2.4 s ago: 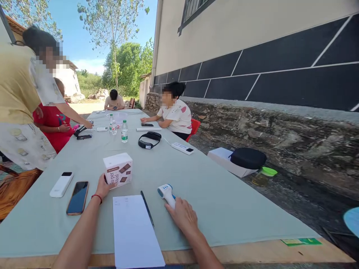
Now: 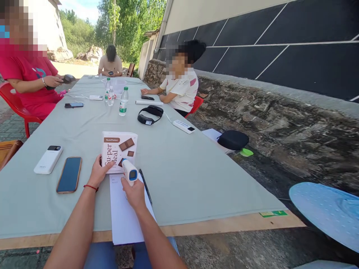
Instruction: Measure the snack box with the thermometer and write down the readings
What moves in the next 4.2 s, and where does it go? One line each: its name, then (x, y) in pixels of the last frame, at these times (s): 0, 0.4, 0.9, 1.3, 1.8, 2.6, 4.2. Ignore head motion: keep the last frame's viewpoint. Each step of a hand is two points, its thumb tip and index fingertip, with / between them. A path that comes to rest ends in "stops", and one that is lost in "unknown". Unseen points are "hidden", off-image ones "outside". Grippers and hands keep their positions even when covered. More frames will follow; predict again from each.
white and blue infrared thermometer: (130, 173) (129, 172) (128, 171) (126, 170) (126, 172) (127, 172) (104, 209)
left hand: (114, 161)/(106, 154) (111, 156)/(107, 154) (111, 157)/(108, 154) (107, 155)/(106, 154) stops
right hand: (122, 177)/(121, 177) (122, 176)/(122, 180) (122, 176)/(122, 179) (120, 176)/(121, 180) (122, 176)/(121, 178) (121, 176)/(122, 180) (105, 208)/(106, 206)

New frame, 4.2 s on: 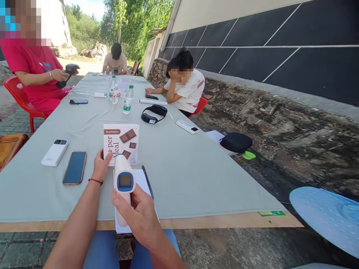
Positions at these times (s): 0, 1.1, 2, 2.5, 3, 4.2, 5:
white and blue infrared thermometer: (123, 185) (164, 171) (167, 177) stops
black pen: (148, 182) (148, 182) (149, 177) (157, 171) (151, 183) (145, 182) (145, 182)
right hand: (113, 196)/(113, 195) (160, 176)/(164, 173) (149, 185)/(149, 187) (151, 177)/(151, 182) (137, 179)/(134, 176) (133, 182)/(131, 182) (133, 181)/(131, 182)

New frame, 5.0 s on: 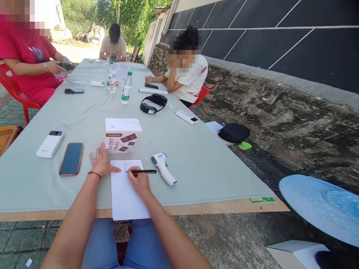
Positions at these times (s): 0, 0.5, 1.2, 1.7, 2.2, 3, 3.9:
black pen: (141, 172) (141, 171) (143, 172) (143, 172) (142, 172) (143, 171) (141, 163)
right hand: (129, 172)/(128, 173) (129, 172)/(128, 173) (131, 172)/(129, 172) (131, 172)/(129, 172) (131, 172)/(129, 173) (132, 172)/(130, 173) (135, 171)/(135, 171)

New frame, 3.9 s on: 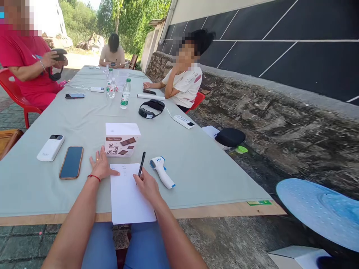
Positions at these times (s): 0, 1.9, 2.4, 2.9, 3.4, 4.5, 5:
white chocolate snack box: (122, 140) (116, 139) (112, 140) (117, 141) (119, 142) (114, 148) (119, 149)
white and blue infrared thermometer: (162, 171) (157, 164) (136, 162) (131, 159) (136, 154) (128, 159) (129, 157)
left hand: (118, 175)/(103, 146) (110, 149)/(102, 143) (105, 146)/(102, 144) (109, 147)/(105, 143) (112, 153)/(108, 146) (107, 159)/(102, 151) (109, 160)/(105, 151)
right hand: (135, 175)/(135, 174) (153, 167)/(152, 164) (127, 166)/(127, 175) (123, 165)/(124, 169) (127, 158)/(126, 163) (119, 165)/(119, 168) (120, 161)/(121, 165)

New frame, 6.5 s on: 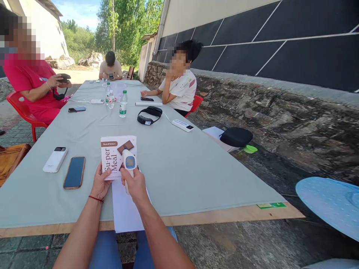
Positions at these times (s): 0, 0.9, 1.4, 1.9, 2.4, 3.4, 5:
white and blue infrared thermometer: (129, 164) (130, 165) (129, 165) (126, 167) (130, 178) (134, 185) (158, 167)
right hand: (120, 168)/(122, 172) (121, 169)/(122, 173) (120, 169)/(121, 173) (118, 172)/(120, 176) (121, 184)/(120, 186) (120, 192)/(117, 186) (156, 173)/(158, 170)

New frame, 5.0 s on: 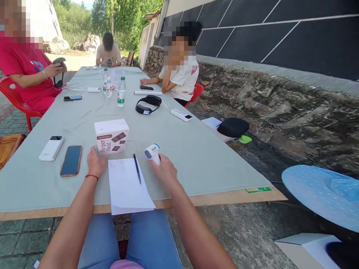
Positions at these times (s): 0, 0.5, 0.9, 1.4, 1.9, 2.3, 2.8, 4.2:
white and blue infrared thermometer: (154, 155) (157, 155) (161, 162) stops
black pen: (137, 169) (137, 169) (138, 169) (145, 171) (144, 170) (143, 171) stops
right hand: (152, 160)/(154, 158) (155, 161)/(161, 158) (138, 171)/(141, 174) (137, 169)/(138, 169) (131, 171)/(130, 172) stops

